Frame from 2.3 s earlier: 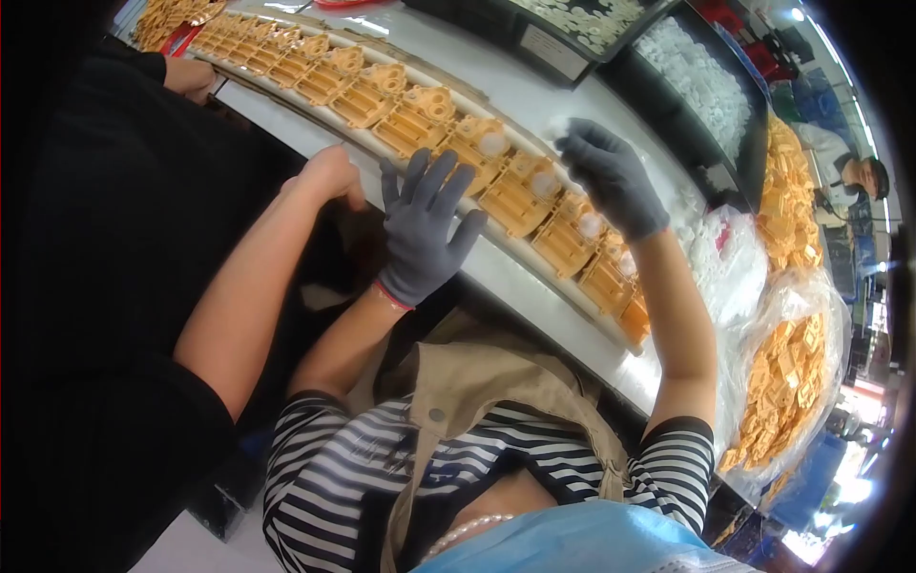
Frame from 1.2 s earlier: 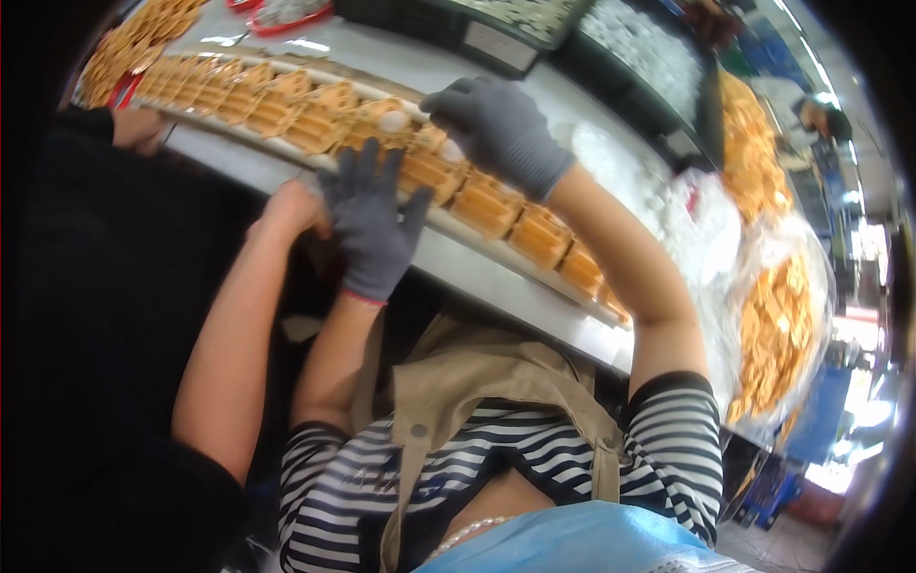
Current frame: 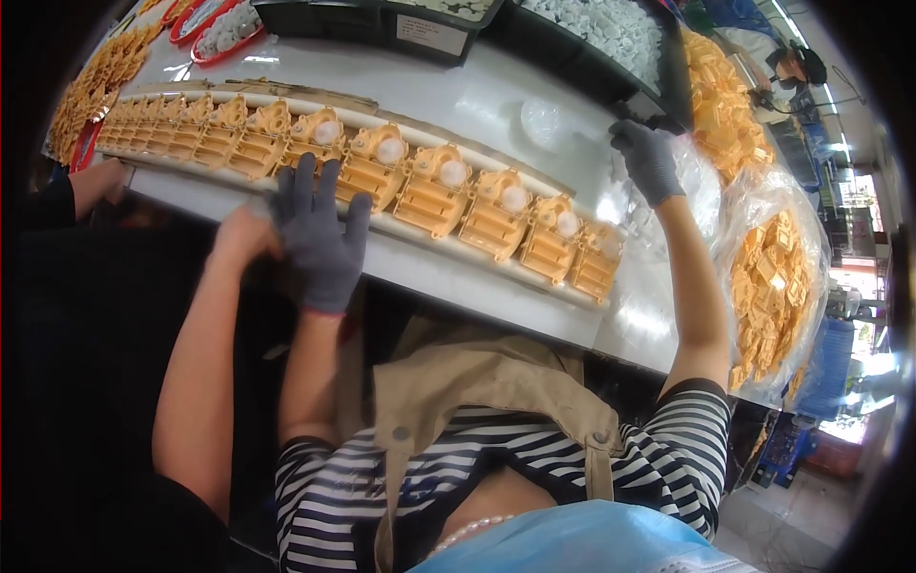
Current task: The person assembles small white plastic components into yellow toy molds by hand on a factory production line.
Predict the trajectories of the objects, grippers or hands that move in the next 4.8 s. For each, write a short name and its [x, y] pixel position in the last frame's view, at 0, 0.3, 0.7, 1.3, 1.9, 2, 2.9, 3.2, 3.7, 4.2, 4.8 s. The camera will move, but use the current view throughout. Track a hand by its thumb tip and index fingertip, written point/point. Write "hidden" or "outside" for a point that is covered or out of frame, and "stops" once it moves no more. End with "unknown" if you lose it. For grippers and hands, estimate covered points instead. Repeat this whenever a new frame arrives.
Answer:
white plastic gear: hidden [571, 133] [555, 135] [587, 94] hidden hidden [279, 130] stops
left hand: [364, 196]/[332, 163] [364, 200]/[334, 166] [365, 199]/[334, 166] [355, 205]/[326, 171] [361, 175]/[301, 147] [361, 174]/[301, 147] [357, 178]/[300, 150] [314, 145]/[262, 137] [316, 172]/[277, 148] unknown
right hand: [617, 137]/[613, 128] [587, 128]/[580, 125] [577, 133]/[567, 131] [594, 113]/[588, 114] [300, 104]/[297, 96] [297, 109]/[293, 100] [505, 92]/[501, 83] [630, 180]/[633, 154] [632, 170]/[631, 160] [611, 148]/[606, 136] [572, 135]/[571, 141]

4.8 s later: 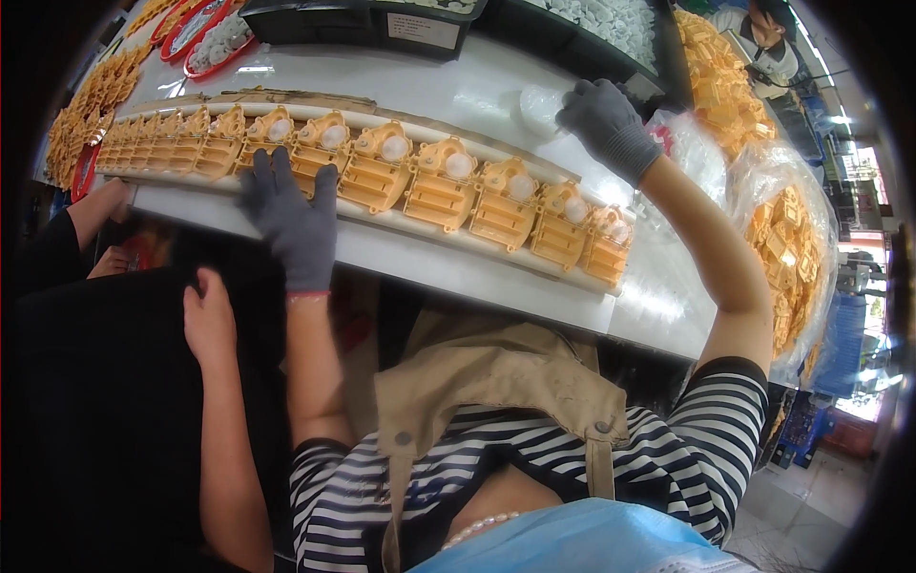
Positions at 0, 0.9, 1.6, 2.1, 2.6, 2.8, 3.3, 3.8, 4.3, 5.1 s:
white plastic gear: [561, 117] [624, 89] [668, 103] [755, 147] [817, 190] [830, 210] [840, 229] [835, 214] [831, 210] [731, 118]
left hand: [324, 170]/[281, 147] [324, 169]/[283, 149] [319, 167]/[279, 148] [352, 157]/[330, 130] [570, 181]/[575, 142] [623, 192]/[630, 161] [615, 129]/[603, 98] [555, 72]/[558, 72] [581, 82]/[582, 89] [236, 87]/[223, 66]
right hand: [575, 118]/[574, 123] [615, 98]/[605, 95] [661, 115]/[648, 102] [743, 148]/[735, 133] [800, 182]/[801, 167] [814, 196]/[817, 182] [824, 215]/[826, 202] [819, 204]/[818, 190] [815, 199]/[816, 181] [721, 129]/[710, 115]

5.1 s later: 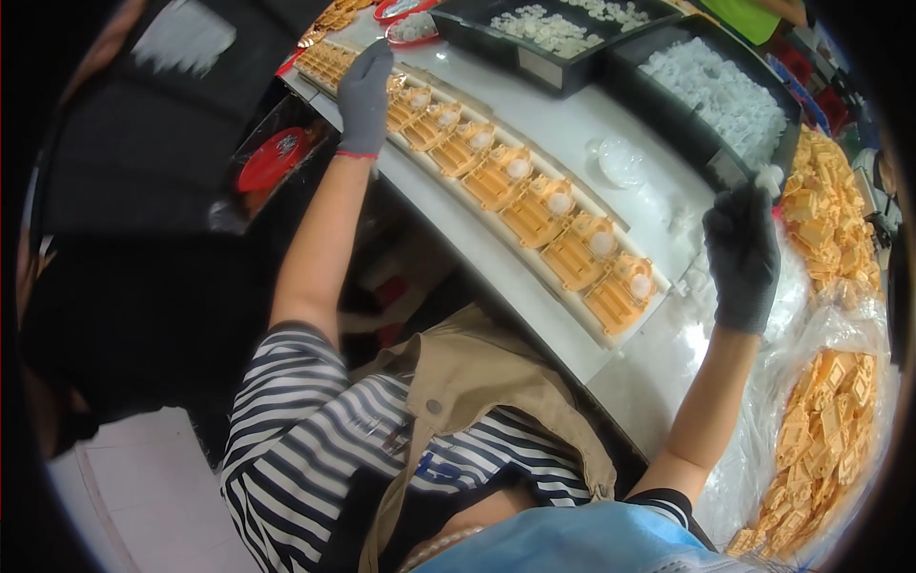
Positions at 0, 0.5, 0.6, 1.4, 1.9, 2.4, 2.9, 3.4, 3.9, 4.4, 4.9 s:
white plastic gear: [770, 179] [490, 53] [454, 50] [393, 88] stops
left hand: [388, 57]/[389, 43] [381, 102]/[369, 91] [379, 103]/[367, 92] [390, 111]/[382, 97] [391, 111]/[383, 94] [393, 113]/[384, 99] [380, 121]/[374, 103] [373, 122]/[369, 106] [374, 119]/[372, 105] [372, 116]/[368, 102] [556, 45]/[589, 60]
right hand: [767, 200]/[756, 181] [513, 69]/[501, 66] [474, 59]/[466, 60] [415, 86]/[404, 81] [420, 84]/[410, 84] [423, 93]/[411, 90] [493, 43]/[486, 35] [643, 75]/[658, 73] [666, 110]/[662, 110] [688, 113]/[680, 103] [698, 71]/[691, 67]

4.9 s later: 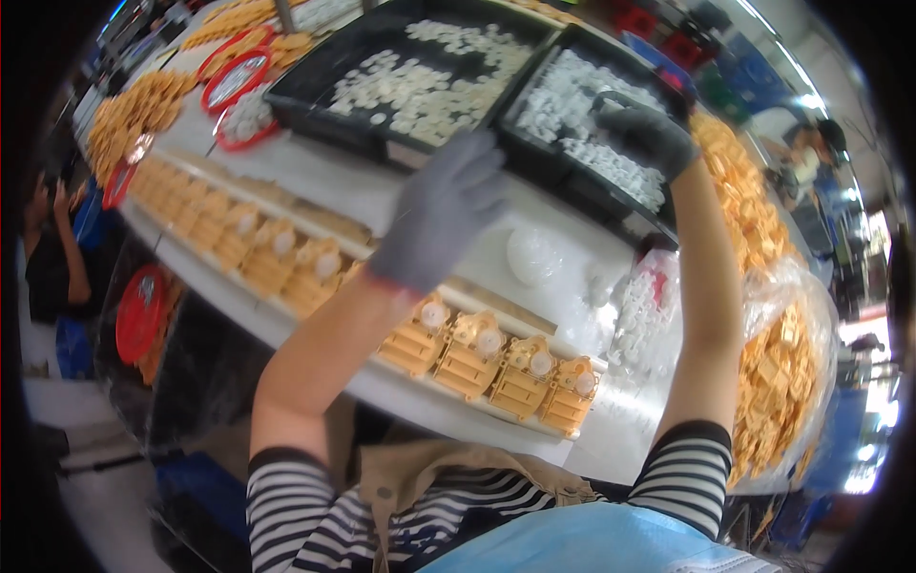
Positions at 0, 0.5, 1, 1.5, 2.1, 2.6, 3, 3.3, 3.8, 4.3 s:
handful of white plastic gears: [607, 109] [508, 174] [466, 182] [393, 179] [338, 194] [217, 255] [211, 263] stops
left hand: [454, 140]/[489, 142] [545, 185]/[517, 135] [436, 150]/[473, 138] [371, 171]/[396, 155] [307, 186]/[324, 173] [192, 254]/[206, 236] [189, 267]/[202, 245] stops
right hand: [608, 119]/[598, 113] [508, 196]/[490, 152] [506, 153]/[490, 130] [423, 219]/[383, 211] [377, 232]/[343, 206] [275, 198]/[243, 175] [273, 192]/[254, 185] [271, 194]/[257, 188] [276, 193]/[266, 188] [273, 192]/[266, 188]

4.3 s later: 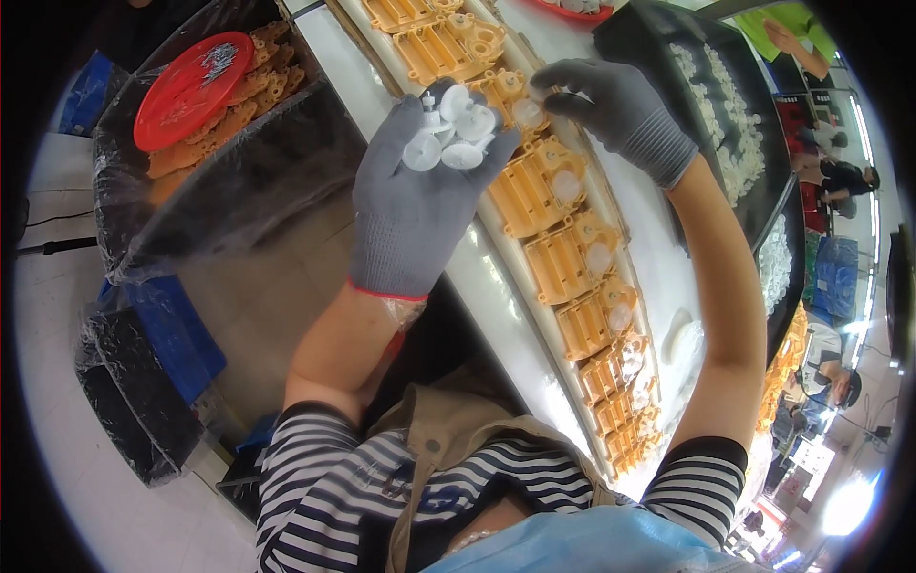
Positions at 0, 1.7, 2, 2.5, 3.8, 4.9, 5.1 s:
handful of white plastic gears: [451, 130] [567, 253] [520, 245] [500, 235] [552, 298] [536, 300] [536, 301]
white plastic gear: hidden [614, 230] [616, 166] [579, 163] stops
white plastic gear: hidden hidden hidden hidden [591, 281] [603, 224] [603, 222]
left hand: [401, 99]/[450, 82] [545, 210]/[602, 206] [484, 207]/[528, 197] [464, 199]/[511, 187] [551, 285]/[586, 267] [527, 271]/[562, 261] [521, 273]/[560, 263]
right hand: [553, 96]/[539, 79] [623, 245]/[634, 233] [626, 178]/[628, 162] [586, 162]/[578, 148] [596, 306]/[601, 264] [614, 230]/[604, 207] [615, 236]/[608, 209]

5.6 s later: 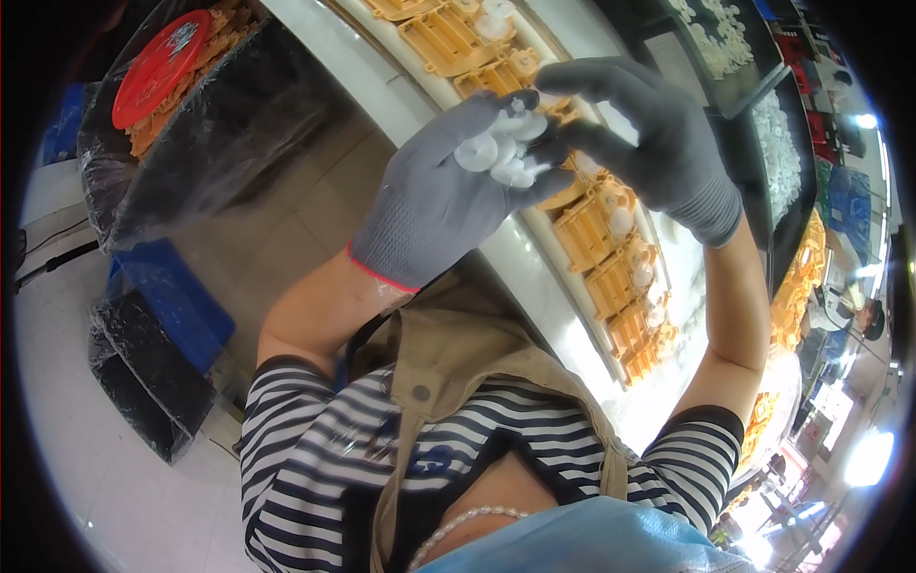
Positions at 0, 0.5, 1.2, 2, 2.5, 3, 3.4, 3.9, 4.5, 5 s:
handful of white plastic gears: [504, 145] [555, 180] [567, 222] [541, 216] [547, 217] [569, 196] [583, 206] [577, 212] [558, 248] [558, 250]
white plastic gear: hidden [604, 154] [607, 177] [607, 135] [597, 140] stops
white plastic gear: hidden hidden hidden hidden hidden [590, 215] [607, 224] [646, 221] [631, 201] [624, 207]
left hand: [476, 109]/[535, 110] [547, 131]/[600, 140] [593, 229]/[603, 182] [532, 173]/[574, 166] [535, 174]/[574, 166] [562, 147]/[608, 151] [590, 165]/[632, 173] [582, 168]/[624, 179] [560, 202]/[606, 214] [564, 206]/[604, 214]
right hand: [570, 128]/[551, 84] [627, 155]/[619, 138] [610, 199]/[611, 160] [616, 153]/[602, 114] [605, 154]/[589, 116] [625, 228]/[624, 209] [629, 245]/[635, 218] [651, 233]/[661, 203] [640, 204]/[634, 182] [637, 209]/[630, 196]

